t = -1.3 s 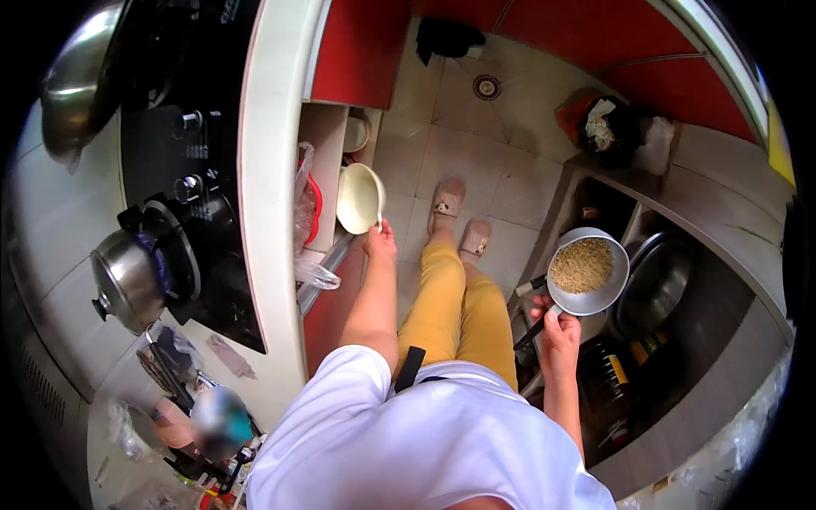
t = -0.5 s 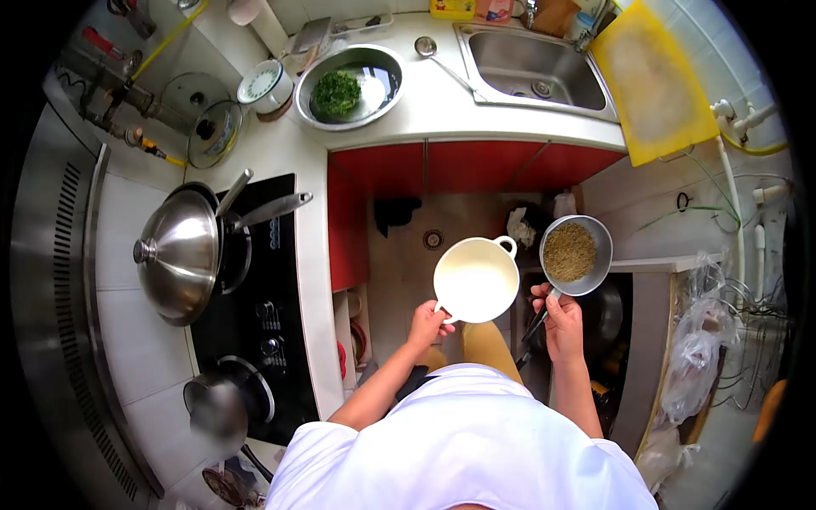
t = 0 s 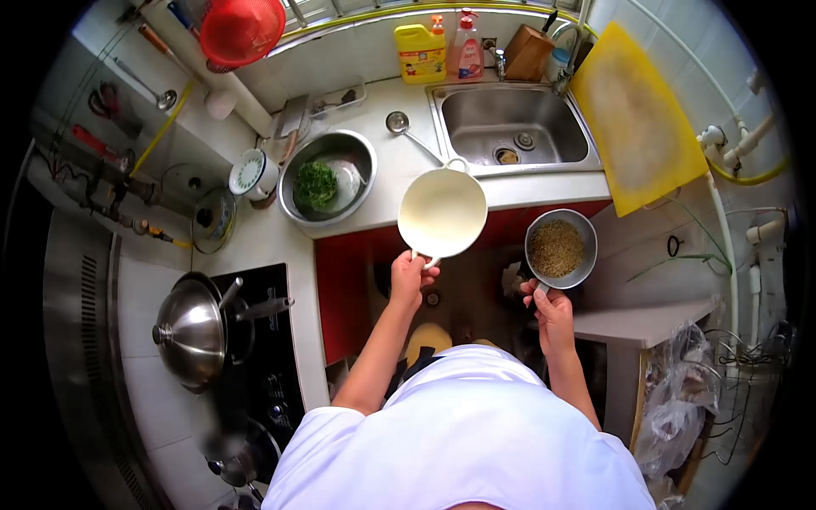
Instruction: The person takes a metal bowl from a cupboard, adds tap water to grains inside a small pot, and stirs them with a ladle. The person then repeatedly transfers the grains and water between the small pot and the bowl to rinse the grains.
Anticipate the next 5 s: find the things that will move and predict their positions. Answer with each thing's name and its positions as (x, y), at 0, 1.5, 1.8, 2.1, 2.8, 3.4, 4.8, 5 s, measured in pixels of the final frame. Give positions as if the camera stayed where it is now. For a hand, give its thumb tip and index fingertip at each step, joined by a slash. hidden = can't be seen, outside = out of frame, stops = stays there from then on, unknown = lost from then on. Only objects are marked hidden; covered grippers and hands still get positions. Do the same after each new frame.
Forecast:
cream two-handled bowl: (442, 213) (399, 229) (401, 238) (410, 272) (435, 393) (414, 423) (354, 402) (351, 401)
small metal pot with black handle: (561, 249) (404, 91) (405, 95) (408, 104) hidden hidden hidden hidden
left hand: (423, 258)/(430, 253) (373, 265)/(379, 264) (377, 274)/(382, 272) (389, 314)/(395, 311) (416, 421)/(419, 419) (408, 445)/(409, 443) (361, 411)/(361, 406) (356, 412)/(356, 407)
right hand: (538, 290)/(532, 282) (421, 114)/(420, 120) (425, 118)/(424, 125) (440, 150)/(441, 150) (458, 348)/(452, 354) (454, 421)/(452, 422) (432, 412)/(431, 409) (414, 407)/(413, 404)

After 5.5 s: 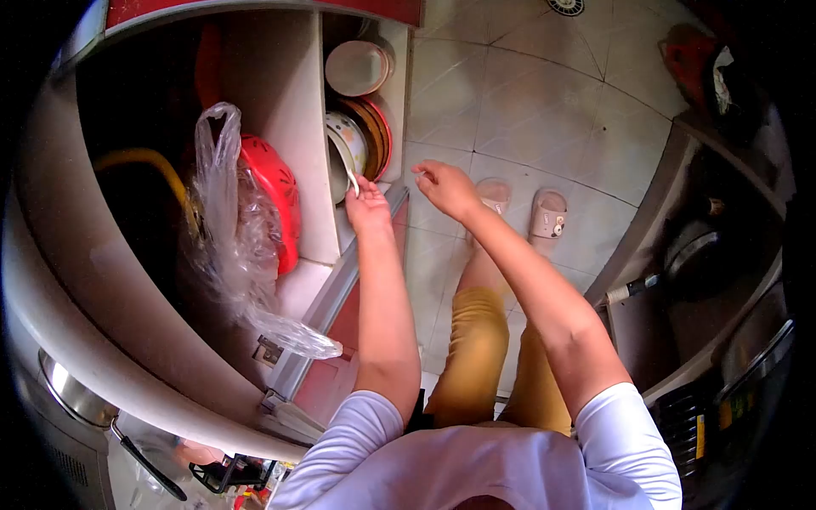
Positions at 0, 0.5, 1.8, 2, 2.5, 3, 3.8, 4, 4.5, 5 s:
cream two-handled bowl: (339, 162) (341, 164) (335, 179) (335, 176) (334, 167) (334, 158) (337, 152) (337, 152) (342, 168) (342, 168)
shiny metal bowl: hidden hidden (345, 129) (344, 130) (340, 122) (444, 127) (517, 176) (545, 184) (612, 333) hidden
white bowl with yellow-green pattern: (353, 138) (353, 138) (336, 153) (335, 161) (342, 146) (349, 131) (356, 126) (363, 139) (363, 139) hidden
left hand: (348, 187)/(351, 177) (332, 195)/(350, 187) (332, 178)/(343, 168) (328, 182)/(346, 168) (325, 178)/(336, 165) (350, 166)/(368, 160) (349, 166)/(368, 166) (343, 163)/(368, 163) (473, 265)/(510, 255) outside
right hand: (419, 178)/(418, 168) (388, 171)/(383, 161) (366, 155)/(369, 142) (359, 153)/(365, 145) (335, 150)/(345, 148) (475, 143)/(488, 151) (558, 202)/(561, 207) (582, 218)/(585, 224) (632, 374)/(631, 379) unknown

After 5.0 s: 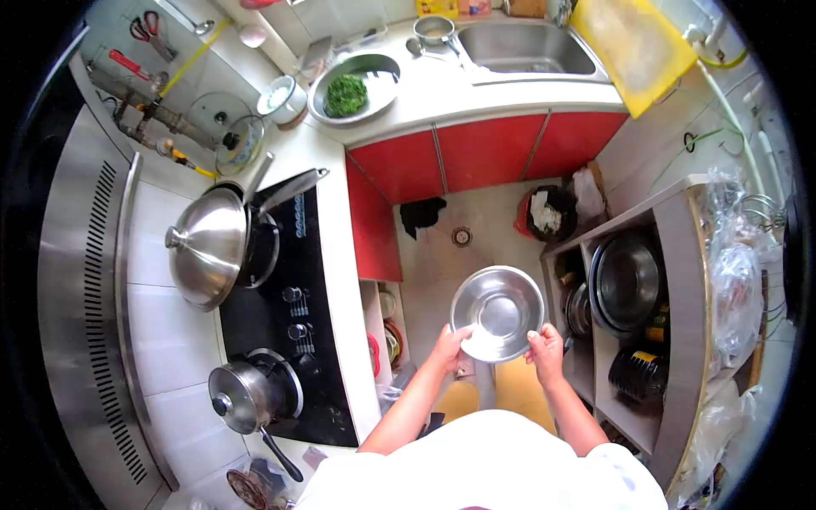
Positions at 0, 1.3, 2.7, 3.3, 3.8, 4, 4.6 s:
small metal pot with black handle: (433, 29) (422, 7) outside outside outside outside outside
shiny metal bowl: (497, 314) (523, 30) (428, 34) stops
left hand: (472, 328)/(474, 319) (454, 44)/(453, 47) (491, 30)/(497, 35) (499, 27)/(503, 32) (499, 31)/(503, 36) (499, 31)/(503, 36) (492, 33)/(496, 39)
right hand: (531, 332)/(537, 336) (538, 40)/(541, 23) outside outside outside outside (527, 6)/(524, 7)

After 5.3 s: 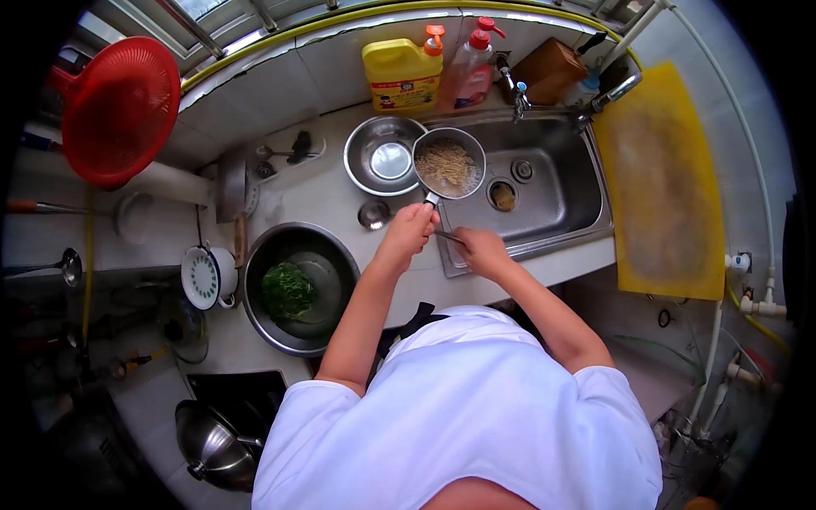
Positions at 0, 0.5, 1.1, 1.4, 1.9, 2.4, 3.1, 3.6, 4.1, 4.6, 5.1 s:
small metal pot with black handle: (449, 163) (452, 162) (499, 195) (501, 197) (494, 188) stops
long metal ladle: (388, 219) (575, 211) (528, 199) (522, 232) (524, 207) (500, 220) (517, 204) (512, 208) (509, 210) (516, 200) (503, 223)
left hand: (430, 205)/(435, 221) (430, 207)/(434, 223) (478, 229)/(479, 244) (481, 229)/(482, 243) (475, 220)/(476, 234) stops
right hand: (457, 246)/(459, 237) (571, 278)/(570, 264) (564, 257)/(550, 232) (542, 265)/(534, 243) (552, 258)/(545, 229) (522, 258)/(515, 237) (545, 257)/(535, 229) (533, 263)/(531, 234) (530, 253)/(524, 225) (540, 260)/(535, 231) (519, 259)/(514, 237)

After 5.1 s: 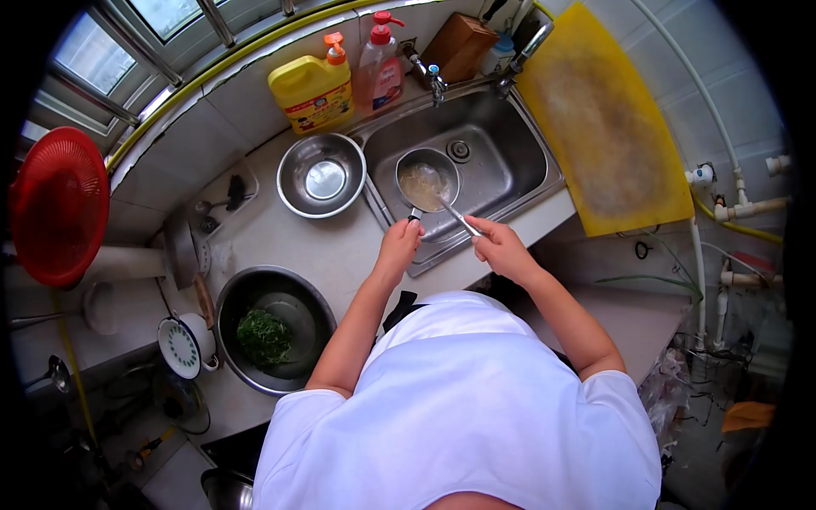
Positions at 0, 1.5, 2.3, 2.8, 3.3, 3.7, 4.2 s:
long metal ladle: (449, 209) (458, 180) (460, 197) (455, 186) (454, 205) (454, 180) (452, 203)
right hand: (475, 240)/(464, 219) (505, 230)/(488, 205) (493, 217)/(481, 209) (490, 235)/(476, 222) (503, 225)/(489, 215) (492, 234)/(481, 221) (498, 225)/(485, 215)

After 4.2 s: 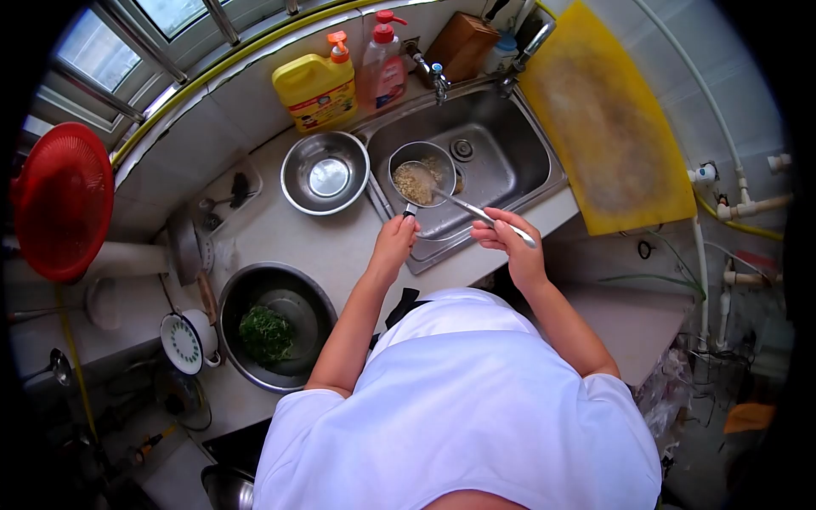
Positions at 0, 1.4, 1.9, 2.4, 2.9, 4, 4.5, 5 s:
small metal pot with black handle: (422, 175) (432, 160) (432, 156) (426, 149) (420, 146) (404, 132) (400, 131) (412, 129)
long metal ladle: (454, 200) (472, 166) (480, 165) (490, 129) (513, 136) (492, 121) (483, 122) (489, 120)
left hand: (413, 216)/(418, 230) (432, 204)/(439, 217) (433, 198)/(441, 209) (429, 191)/(437, 202) (422, 187)/(427, 201) (410, 174)/(406, 186) (408, 173)/(402, 187) (414, 162)/(412, 173)
right hand: (500, 222)/(487, 212) (519, 212)/(510, 201) (518, 188)/(506, 180) (530, 180)/(524, 169) (544, 146)/(535, 140) (474, 78)/(465, 86) (439, 76)/(441, 70) (442, 85)/(437, 69)

